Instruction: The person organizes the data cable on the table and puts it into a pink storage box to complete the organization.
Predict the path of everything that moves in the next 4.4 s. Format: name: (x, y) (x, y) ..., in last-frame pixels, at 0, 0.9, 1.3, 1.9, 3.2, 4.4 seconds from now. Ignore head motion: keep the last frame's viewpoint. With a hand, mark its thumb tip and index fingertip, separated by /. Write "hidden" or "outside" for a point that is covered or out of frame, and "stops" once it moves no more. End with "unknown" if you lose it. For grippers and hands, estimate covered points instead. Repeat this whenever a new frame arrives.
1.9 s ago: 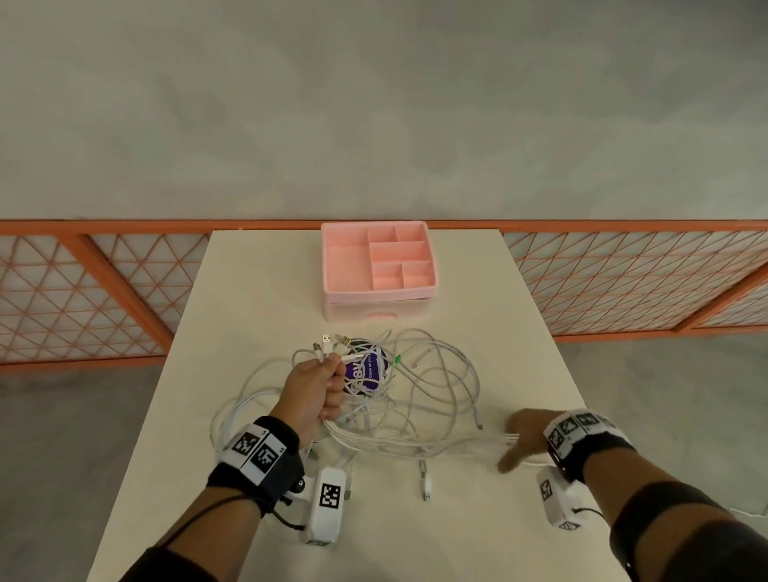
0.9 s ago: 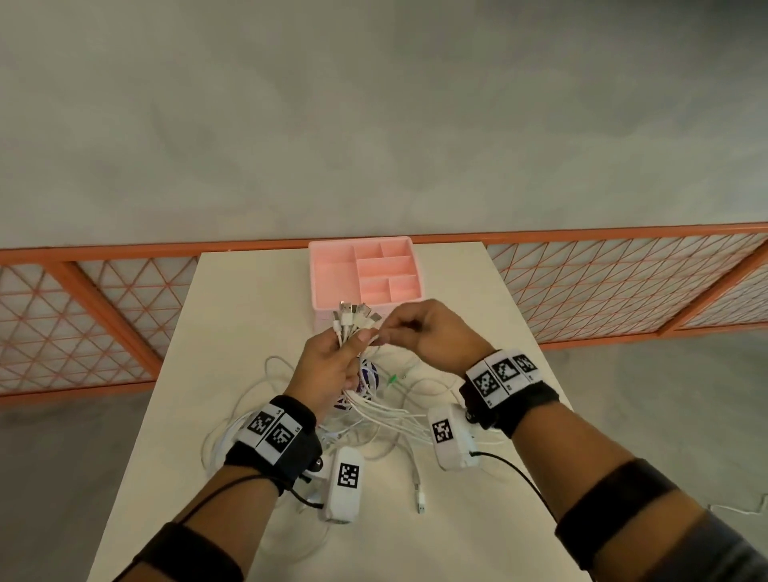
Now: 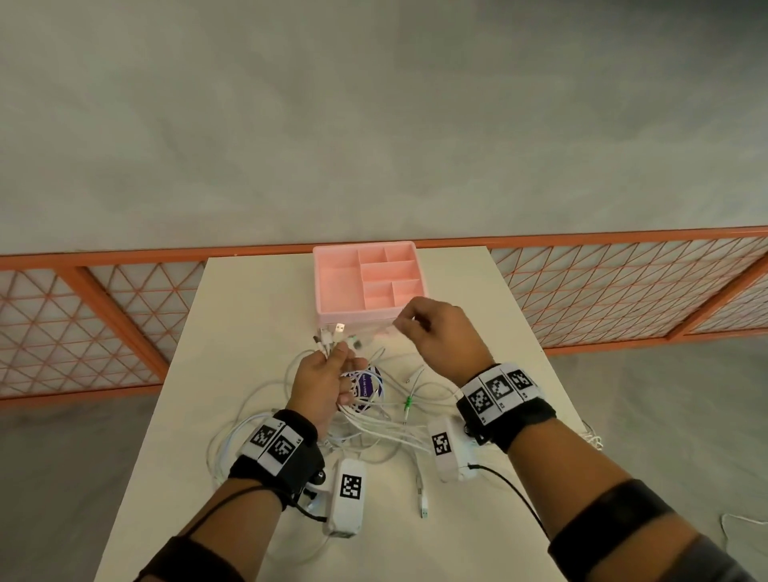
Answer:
bundle of white data cables: (372, 424) (361, 389) (363, 398) (391, 390) (376, 422) (396, 419)
left hand: (343, 344)/(352, 360) (326, 339)/(338, 352) (295, 314)/(308, 331) (356, 307)/(368, 316) (351, 346)/(351, 355) (363, 323)/(371, 344)
right hand: (398, 321)/(402, 329) (373, 386)/(364, 379) (469, 379)/(466, 381) (405, 343)/(395, 330) (546, 250)/(533, 250) (573, 300)/(593, 294)

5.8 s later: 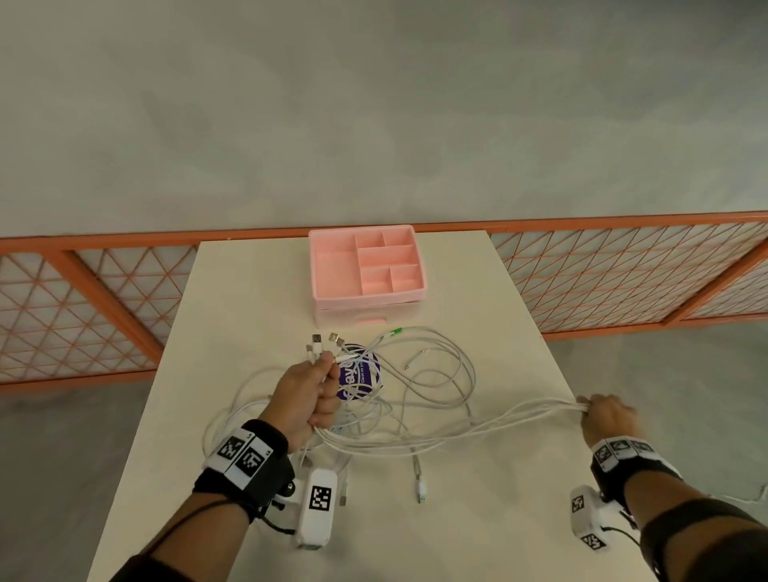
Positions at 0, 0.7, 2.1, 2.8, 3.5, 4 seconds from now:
bundle of white data cables: (378, 448) (375, 439) (381, 433) (359, 387) (382, 427) (379, 471)
left hand: (328, 353)/(334, 375) (371, 356)/(379, 378) (385, 357)/(388, 389) (338, 335)/(356, 352) (341, 357)/(345, 365) (374, 391)/(370, 401)
right hand: (586, 401)/(595, 413) (367, 335)/(366, 322) (384, 341)/(365, 339) (362, 400)/(377, 427) (408, 430)/(425, 466) (435, 461)/(412, 460)

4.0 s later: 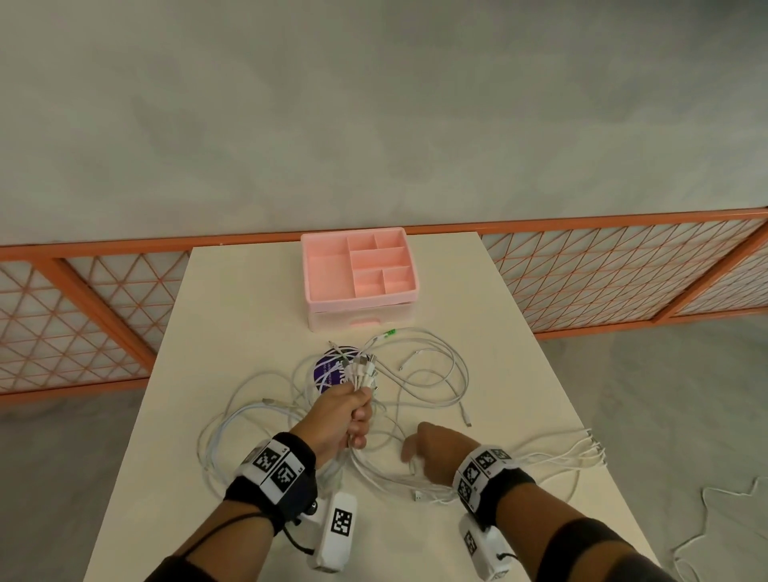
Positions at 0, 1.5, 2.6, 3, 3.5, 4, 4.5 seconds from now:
bundle of white data cables: (374, 472) (363, 408) (370, 395) (372, 408) (371, 404) (372, 414) (377, 401)
left hand: (368, 391)/(364, 401) (334, 333)/(350, 352) (351, 319)/(361, 321) (361, 334)/(362, 338) (355, 331)/(355, 334) (359, 341)/(358, 345) (364, 328)/(365, 331)
right hand: (430, 460)/(407, 459) (367, 369)/(368, 369) (393, 289)/(404, 277) (379, 331)/(377, 328) (450, 258)/(440, 244) (425, 252)/(417, 258) (373, 327)/(374, 326)

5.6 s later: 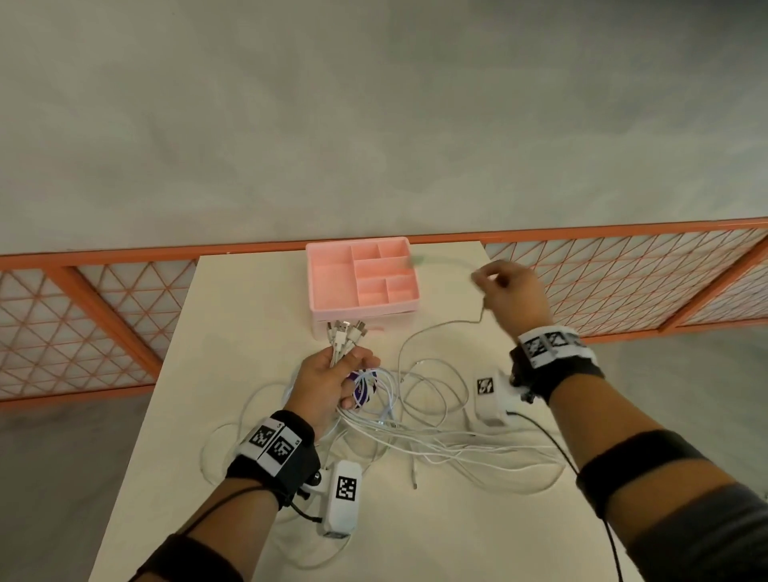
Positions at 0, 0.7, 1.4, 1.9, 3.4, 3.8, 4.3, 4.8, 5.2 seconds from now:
bundle of white data cables: (382, 432) (402, 399) (385, 371) (397, 434) (390, 427) (387, 423) (389, 417) (388, 418) (359, 382)
left hand: (356, 351)/(367, 358) (361, 305)/(375, 321) (284, 285)/(301, 298) (355, 345)/(364, 361) (386, 362)/(397, 380) (392, 367)/(396, 387) (403, 386)/(400, 385) (398, 379)/(396, 396) (339, 341)/(347, 353)
right hand: (475, 273)/(476, 278) (385, 373)/(388, 358) (559, 401)/(577, 413) (582, 412)/(592, 424) (378, 324)/(376, 334) (370, 334)/(372, 339) (394, 335)/(376, 344) (376, 331)/(368, 340) (363, 404)/(384, 423)

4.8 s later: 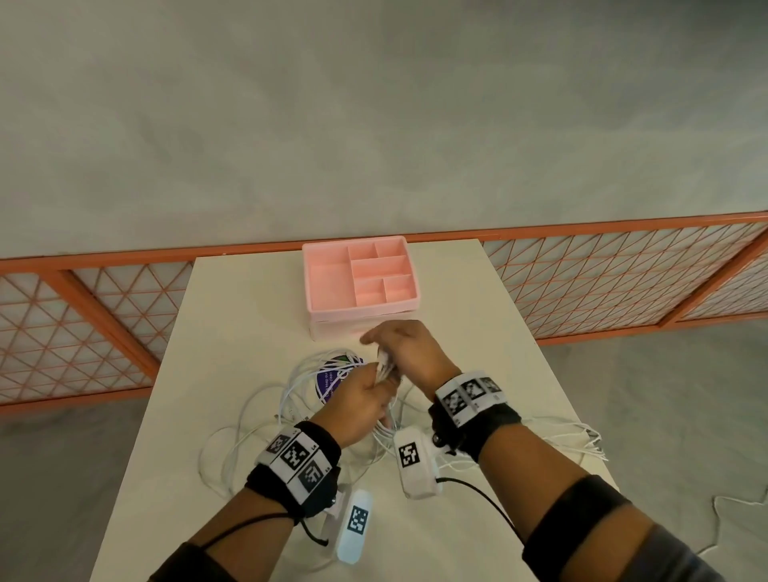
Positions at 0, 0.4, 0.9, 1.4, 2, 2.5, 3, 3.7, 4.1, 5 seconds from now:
bundle of white data cables: (386, 420) (356, 384) (363, 419) (367, 458) (355, 459) (363, 442) (366, 423) (367, 428) (368, 425) (373, 428)
left hand: (395, 381)/(394, 398) (336, 343)/(344, 355) (356, 377)/(362, 387) (317, 394)/(320, 400) (320, 388)/(327, 404) (324, 382)/(326, 383) (332, 362)/(339, 367) (341, 362)/(352, 381) (352, 362)/(367, 385) (368, 372)/(372, 393)
right hand: (373, 332)/(365, 342) (361, 406)/(382, 426) (356, 433)/(377, 456) (387, 484)/(403, 480) (388, 399)/(381, 392) (417, 306)/(408, 297) (372, 339)/(361, 318) (370, 349)/(357, 339) (346, 334)/(338, 329) (352, 336)/(353, 343)

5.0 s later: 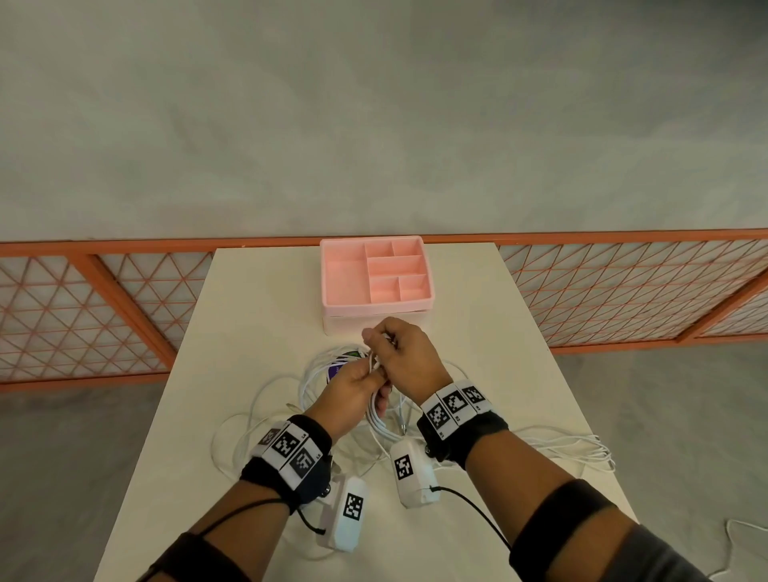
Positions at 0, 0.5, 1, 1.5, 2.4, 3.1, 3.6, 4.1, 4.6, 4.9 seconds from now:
bundle of white data cables: (384, 422) (375, 409) (377, 414) (378, 413) (380, 412) (378, 420) (384, 421) (388, 426) (405, 408) (401, 398)
left hand: (381, 367)/(384, 388) (327, 321)/(341, 336) (363, 346)/(365, 354) (369, 346)/(367, 354) (368, 343)/(367, 350) (361, 354)/(364, 362) (370, 356)/(369, 368) (339, 350)/(346, 360) (369, 317)/(374, 336) (373, 307)/(379, 327)
right hand: (368, 330)/(368, 338) (382, 385)/(404, 414) (381, 344)/(377, 343) (391, 359)/(379, 343) (406, 329)/(397, 299) (427, 276)/(417, 280) (407, 348)/(401, 324) (593, 266)/(568, 277) (531, 342)/(570, 353) (437, 378)/(415, 357)

